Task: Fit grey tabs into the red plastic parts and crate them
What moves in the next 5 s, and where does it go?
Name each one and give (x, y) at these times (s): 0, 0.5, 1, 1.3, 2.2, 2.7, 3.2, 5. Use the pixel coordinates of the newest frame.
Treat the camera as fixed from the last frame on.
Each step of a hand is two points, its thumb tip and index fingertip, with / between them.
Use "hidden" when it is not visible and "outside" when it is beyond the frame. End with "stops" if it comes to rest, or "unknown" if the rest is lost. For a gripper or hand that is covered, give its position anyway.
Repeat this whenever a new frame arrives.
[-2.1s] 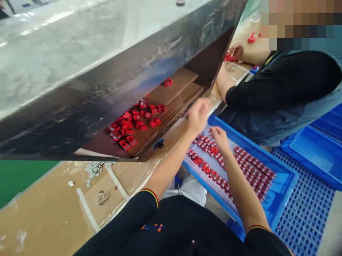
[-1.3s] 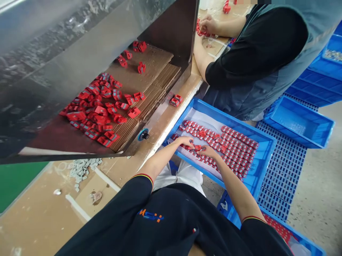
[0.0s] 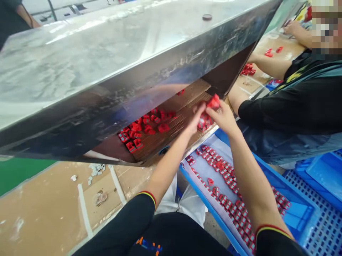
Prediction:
third handful of red plastic parts: (213, 189) (213, 189) (213, 189) (211, 188) (201, 181) (202, 179) (201, 180) hidden
left hand: (203, 104)/(209, 104) (215, 114)/(218, 112) (198, 174)/(201, 160) (199, 179)/(199, 167) (190, 186)/(196, 167) (196, 179)/(197, 171) (200, 176)/(197, 174) (219, 113)/(223, 110)
right hand: (205, 108)/(207, 106) (211, 137)/(208, 140) (205, 192)/(207, 179) (206, 194)/(204, 182) (202, 195)/(201, 181) (204, 189)/(204, 176) (197, 192)/(199, 175) (225, 124)/(222, 122)

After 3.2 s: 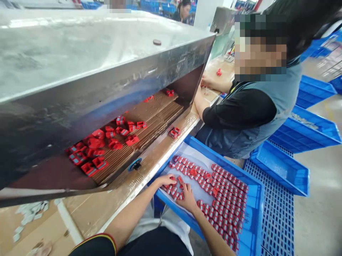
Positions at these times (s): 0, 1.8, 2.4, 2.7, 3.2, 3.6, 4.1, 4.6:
fourth handful of red plastic parts: (190, 169) (190, 169) (190, 168) (188, 167) (186, 169) (189, 168) (176, 107) (162, 99)
left hand: (178, 183)/(176, 182) (186, 121)/(188, 117) (184, 175)/(188, 157) (182, 167)/(186, 159) (179, 178)/(185, 160) (185, 172)/(189, 156) (178, 119)/(174, 98) (177, 122)/(176, 109)
right hand: (177, 202)/(178, 182) (193, 129)/(191, 128) (189, 179)/(192, 163) (189, 177)/(191, 163) (188, 177)/(189, 163) (194, 172)/(192, 159) (177, 113)/(178, 98) (174, 121)/(173, 117)

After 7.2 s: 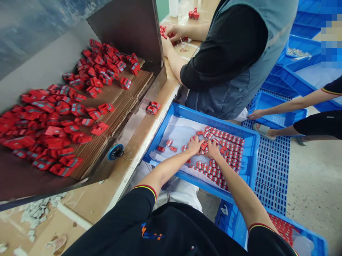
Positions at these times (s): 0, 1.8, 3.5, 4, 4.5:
fifth handful of red plastic parts: (204, 145) (73, 43) hidden hidden hidden
sixth handful of red plastic parts: (214, 173) (214, 173) (210, 175) (205, 171) (199, 164)
left hand: (198, 155)/(205, 140) (111, 58)/(110, 54) (201, 180)/(203, 163) (194, 172)/(199, 160) unknown
right hand: (204, 155)/(205, 139) (160, 103)/(157, 102) (214, 170)/(224, 170) unknown

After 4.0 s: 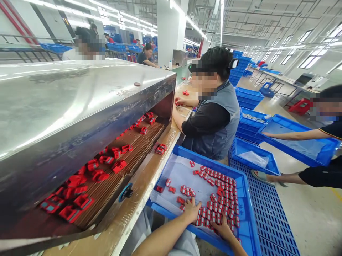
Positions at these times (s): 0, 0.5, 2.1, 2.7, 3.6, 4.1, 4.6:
sixth handful of red plastic parts: (209, 215) (201, 208) (201, 205) (201, 206) hidden hidden hidden

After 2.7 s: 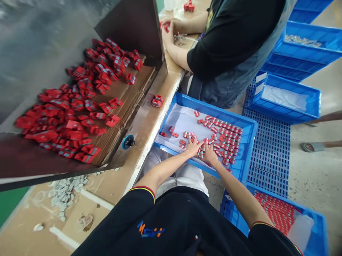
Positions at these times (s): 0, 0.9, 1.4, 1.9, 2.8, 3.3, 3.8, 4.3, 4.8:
seventh handful of red plastic parts: hidden hidden (216, 143) (216, 143) (217, 149) (208, 151) (203, 137) (175, 83) (119, 79)

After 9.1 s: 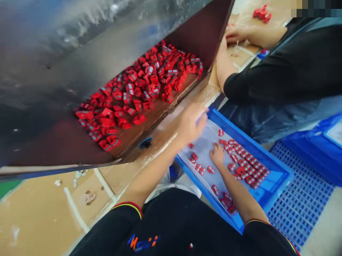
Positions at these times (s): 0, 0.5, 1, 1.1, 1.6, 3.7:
eighth handful of red plastic parts: (228, 203) (222, 200) (216, 197) (215, 195) (216, 196) (206, 166)
ninth handful of red plastic parts: (193, 158) (193, 158) (193, 161) (193, 163) (199, 169) (157, 102)
left hand: (203, 117)/(204, 111) (198, 157)/(197, 145) (193, 167)/(197, 153) (196, 163)/(197, 153) (199, 176)/(200, 162) (166, 113)/(164, 100)

